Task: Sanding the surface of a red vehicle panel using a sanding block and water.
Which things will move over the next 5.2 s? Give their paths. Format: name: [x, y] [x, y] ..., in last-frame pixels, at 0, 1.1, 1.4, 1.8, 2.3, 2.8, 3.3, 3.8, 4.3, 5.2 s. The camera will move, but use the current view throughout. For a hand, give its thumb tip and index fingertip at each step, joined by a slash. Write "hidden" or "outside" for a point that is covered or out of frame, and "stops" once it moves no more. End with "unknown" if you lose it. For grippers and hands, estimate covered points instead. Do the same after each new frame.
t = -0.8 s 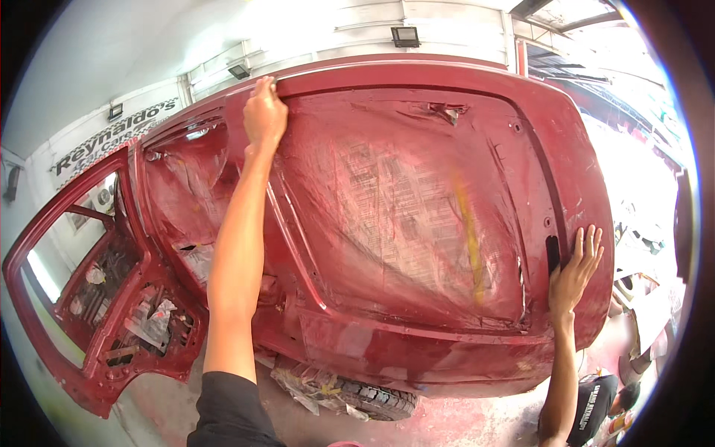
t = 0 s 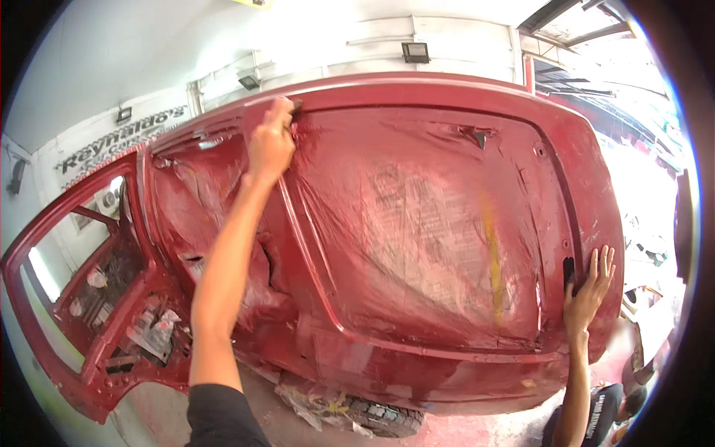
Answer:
dark sanding block with sandpaper: [292, 107] [452, 96] [537, 114] [530, 99] [486, 94] [437, 93] [386, 96] [265, 108] hidden hidden
left hand: [283, 114]/[284, 101] [445, 112]/[460, 94] [518, 121]/[531, 102] [522, 111]/[532, 94] [513, 115]/[514, 101] [412, 101]/[418, 86] [372, 105]/[377, 87] [279, 113]/[282, 101] [366, 111]/[371, 87] [433, 60]/[425, 56]
right hand: [582, 282]/[600, 252] [580, 280]/[591, 248] [576, 278]/[588, 245] [574, 276]/[587, 243] [570, 278]/[588, 244] [575, 276]/[590, 239] [582, 277]/[597, 247] [584, 276]/[597, 244] [583, 274]/[597, 246] [575, 264]/[596, 235]

